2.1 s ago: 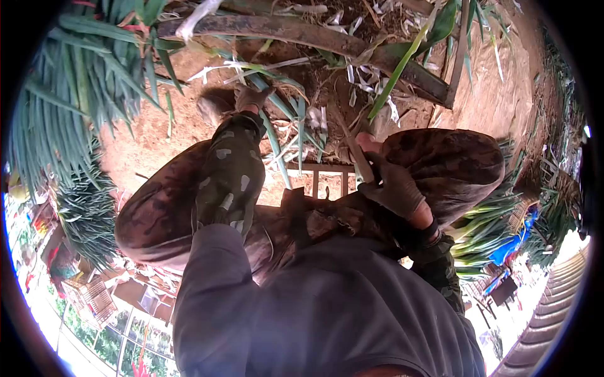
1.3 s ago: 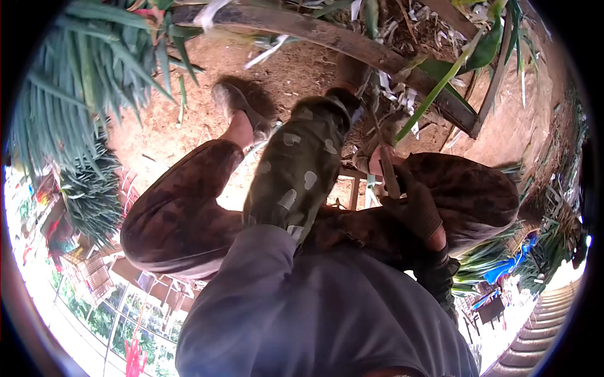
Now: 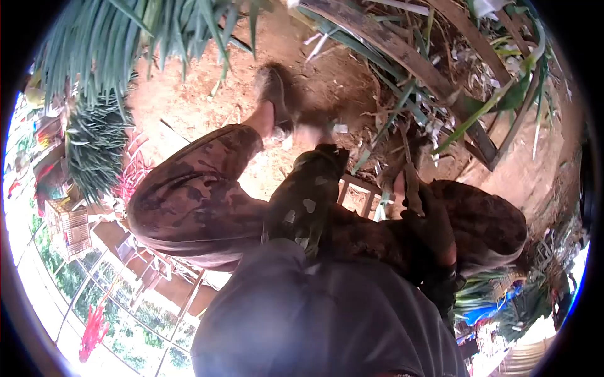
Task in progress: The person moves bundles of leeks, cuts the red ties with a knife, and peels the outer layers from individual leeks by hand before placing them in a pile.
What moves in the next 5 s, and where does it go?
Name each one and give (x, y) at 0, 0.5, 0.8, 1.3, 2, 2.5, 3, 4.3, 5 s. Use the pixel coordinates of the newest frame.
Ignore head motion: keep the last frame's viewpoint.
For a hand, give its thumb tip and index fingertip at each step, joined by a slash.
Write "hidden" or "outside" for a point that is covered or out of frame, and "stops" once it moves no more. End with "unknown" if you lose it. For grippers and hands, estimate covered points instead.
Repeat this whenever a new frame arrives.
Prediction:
small wooden-handled peeling knife: (410, 170) (413, 171) (422, 171) (433, 117) hidden hidden hidden hidden hidden
bundle of dark green leeks: hidden hidden outside outside outside outside outside (427, 35) (448, 51)
red plastic tie: hidden hidden outside outside outside outside outside (378, 136) (389, 141)
loose leek leaf scraps: (382, 94) (382, 94) (399, 84) (380, 87) hidden hidden hidden hidden hidden
left hand: (334, 113)/(321, 102) (361, 124)/(354, 113) (414, 107)/(413, 95) (282, 18)/(261, 7) outside outside (358, 39)/(316, 22) outside outside
right hand: (408, 212)/(411, 180) (409, 215)/(422, 185) (418, 224)/(433, 190) (416, 147)/(440, 132) outside outside outside (467, 132)/(459, 122) (483, 145)/(469, 139)

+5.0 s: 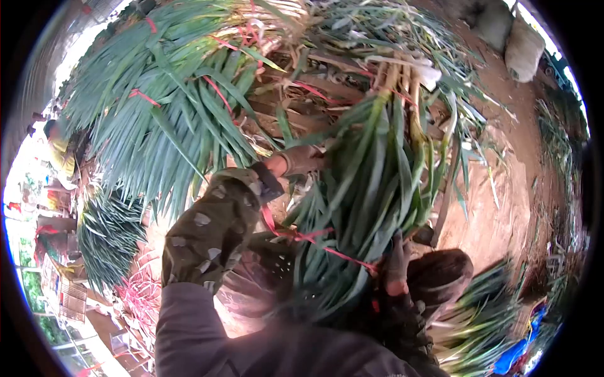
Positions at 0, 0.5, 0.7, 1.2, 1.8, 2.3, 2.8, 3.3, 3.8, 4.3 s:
long-bladed knife: hidden (208, 276) (208, 276) (208, 276) (208, 276) (208, 276) (199, 272) (201, 270) (129, 291) (407, 264)
bundle of dark green leeks: (368, 184) (373, 172) (373, 172) (367, 177) (365, 173) (362, 189) (356, 193) (354, 204) stops
bundle of leeks with pale stalks: (189, 24) (189, 24) (182, 28) (181, 73) (255, 162) (248, 169) stops
red plastic tie: hidden (245, 5) (250, 7) (280, 24) (320, 53) (322, 64) stops
red plastic tie: (151, 25) (151, 25) (153, 32) (203, 55) (256, 142) (242, 140) stops
left hand: (329, 165)/(330, 159) (144, 53)/(134, 24) (142, 59)/(136, 47) (211, 109)/(207, 99) (236, 254)/(232, 238) (263, 353)/(268, 335) (225, 291)/(220, 294) (222, 277)/(222, 278) (157, 314)/(151, 301) (330, 348)/(338, 342)
right hand: (398, 233)/(394, 233) (404, 239)/(404, 236) (403, 237)/(405, 234) (401, 230)/(401, 232) (384, 215)/(384, 215) (389, 225)/(382, 222) (383, 258)/(396, 245) (413, 258)/(419, 255) (417, 242)/(427, 230) (359, 337)/(349, 336)

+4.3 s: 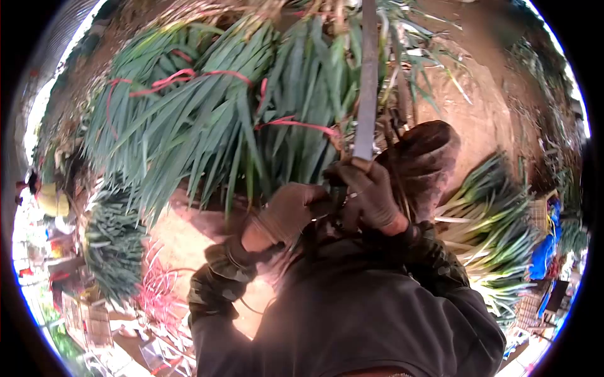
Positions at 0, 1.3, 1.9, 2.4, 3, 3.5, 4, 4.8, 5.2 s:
long-bladed knife: (366, 108) (519, 113) (408, 133) (342, 149) (356, 183) (403, 142) (453, 93) (350, 56) (342, 42)
bundle of dark green leeks: (302, 99) (302, 99) (312, 87) (319, 72) stops
red plastic tie: (294, 123) (287, 123) (296, 124) (309, 129) (308, 116) (308, 119) (133, 67) (230, 30) (228, 30)
left hand: (323, 210)/(328, 197) (344, 148)/(353, 131) (345, 128)/(346, 131) (286, 134)/(291, 124) (283, 112)/(282, 113) (283, 136)/(280, 134) (88, 9)/outside (318, 8)/(319, 9) (323, 13)/(324, 12)
right hand: (341, 169)/(332, 175) (527, 82)/(521, 82) (539, 112)/(534, 103) (382, 210)/(383, 203) (396, 238)/(396, 224) (332, 171)/(325, 177) (459, 158)/(447, 154) (365, 60)/(352, 63) (349, 41)/(344, 45)

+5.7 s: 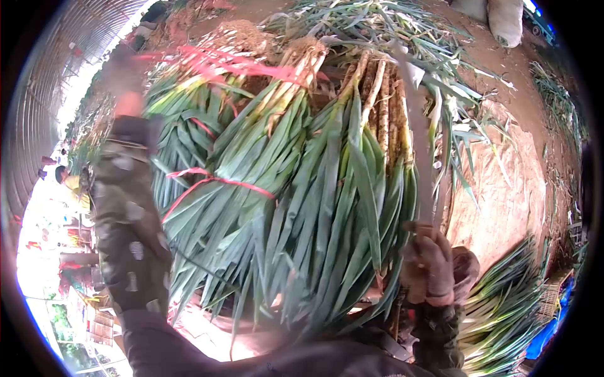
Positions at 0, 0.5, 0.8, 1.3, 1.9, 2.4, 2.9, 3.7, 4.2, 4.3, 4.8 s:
long-bladed knife: (422, 165) (325, 162) (329, 159) (317, 154) (312, 133) (378, 179) (369, 207) (350, 259) (315, 261) (313, 246) (312, 234)
red plastic tie: (193, 61) (149, 124) (189, 122) (182, 123) (183, 121) (181, 123) (178, 137) (173, 169) (174, 163) (172, 166) (155, 203)
red plastic tie: (245, 68) (149, 96) (209, 117) (200, 124) (202, 125) (201, 126) (194, 137) (179, 164) (183, 155) (181, 156) (160, 204)
red plastic tie: (294, 80) (294, 80) (293, 80) (295, 77) (296, 73) (296, 76) (266, 98) (202, 156) (208, 150) (207, 154) (176, 195)
red plastic tie: (219, 180) (219, 180) (219, 180) (219, 180) (219, 180) (219, 180) (219, 180) (239, 188) (250, 179) (250, 178) (129, 200)
left hand: (127, 50)/(127, 53) (238, 76)/(239, 77) (279, 79)/(280, 78) (287, 77)/(288, 76) (292, 77)/(285, 77) (284, 78)/(286, 73) unknown
right hand: (424, 236)/(410, 228) (325, 186)/(309, 195) (327, 175)/(313, 185) (313, 165)/(300, 176) (308, 139)/(299, 153) (373, 234)/(366, 248) unknown

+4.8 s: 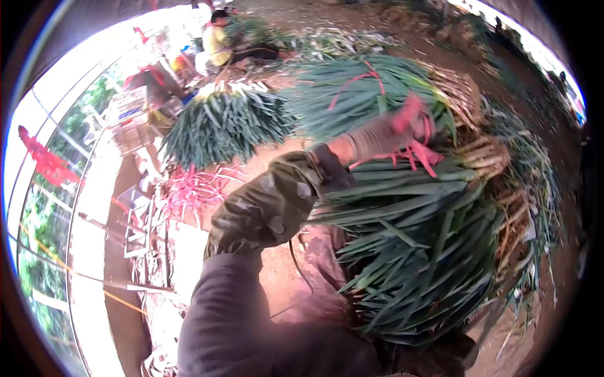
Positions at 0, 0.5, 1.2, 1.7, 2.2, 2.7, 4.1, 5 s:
long-bladed knife: (442, 259) (463, 249) (447, 261) (459, 274) (287, 229) (261, 266) hidden hidden
bundle of dark green leeks: (444, 259) (444, 259) (444, 259) (444, 259) (444, 259) (444, 259) (444, 259) (465, 256)
bundle of leeks with pale stalks: (415, 188) (415, 188) (415, 188) (415, 188) (415, 188) (415, 188) (430, 192) (440, 187)
red plastic tie: (411, 141) (167, 191) (176, 197) (176, 197) hidden hidden hidden hidden
red plastic tie: (415, 146) (176, 192) (181, 197) (181, 197) hidden hidden hidden hidden
red plastic tie: (422, 154) (182, 194) (185, 199) (185, 199) hidden hidden hidden hidden
red plastic tie: (408, 118) (161, 189) (170, 199) (170, 199) hidden hidden hidden hidden
left hand: (400, 139)/(402, 137) (162, 204)/(163, 203) (160, 195)/(155, 183) (228, 234)/(221, 238) (305, 293)/(304, 266) (241, 233)/(237, 233) (406, 159)/(394, 142) (434, 244)/(451, 241)
right hand: (454, 315)/(448, 313) (443, 312)/(435, 311) (425, 316)/(423, 307) (438, 321)/(424, 320) (324, 307)/(329, 294) (441, 309)/(454, 298) (464, 215)/(477, 209) (428, 256)/(445, 248)

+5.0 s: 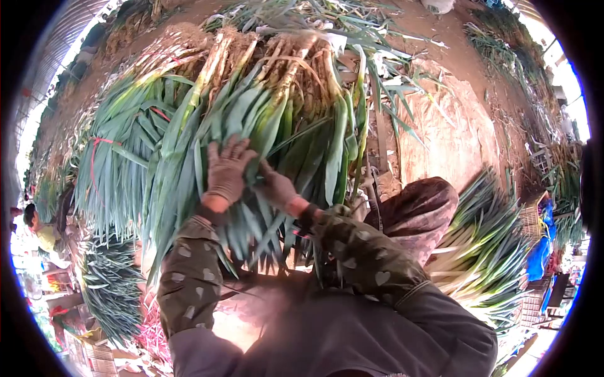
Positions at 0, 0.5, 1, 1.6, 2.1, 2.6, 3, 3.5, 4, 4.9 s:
small wooden-handled peeling knife: (364, 184) (376, 183) (400, 172) (391, 156) (383, 161) (384, 163) (368, 176) (358, 158) (353, 128) (342, 106)
bundle of dark green leeks: (293, 137) (311, 139) stops
single leek: hidden (351, 118) (351, 118) (351, 118) (355, 116) (360, 123) (361, 128) (356, 122) (348, 114) (336, 113)
left hand: (247, 175)/(254, 155) (259, 177)/(264, 160) (263, 184)/(265, 161) (350, 184)/(341, 164) (360, 154)/(351, 141) (339, 180)/(344, 173) (330, 168)/(347, 175) (319, 166)/(343, 170) (312, 165)/(337, 169) (300, 163)/(324, 163)
right hand: (257, 187)/(263, 160) (372, 196)/(377, 181) (389, 206)/(394, 196) (389, 193)/(398, 165) (386, 192)/(391, 172) (386, 201)/(390, 177) (372, 212)/(379, 191) (365, 185)/(369, 174) (359, 152)/(363, 142) (346, 128)/(351, 118)

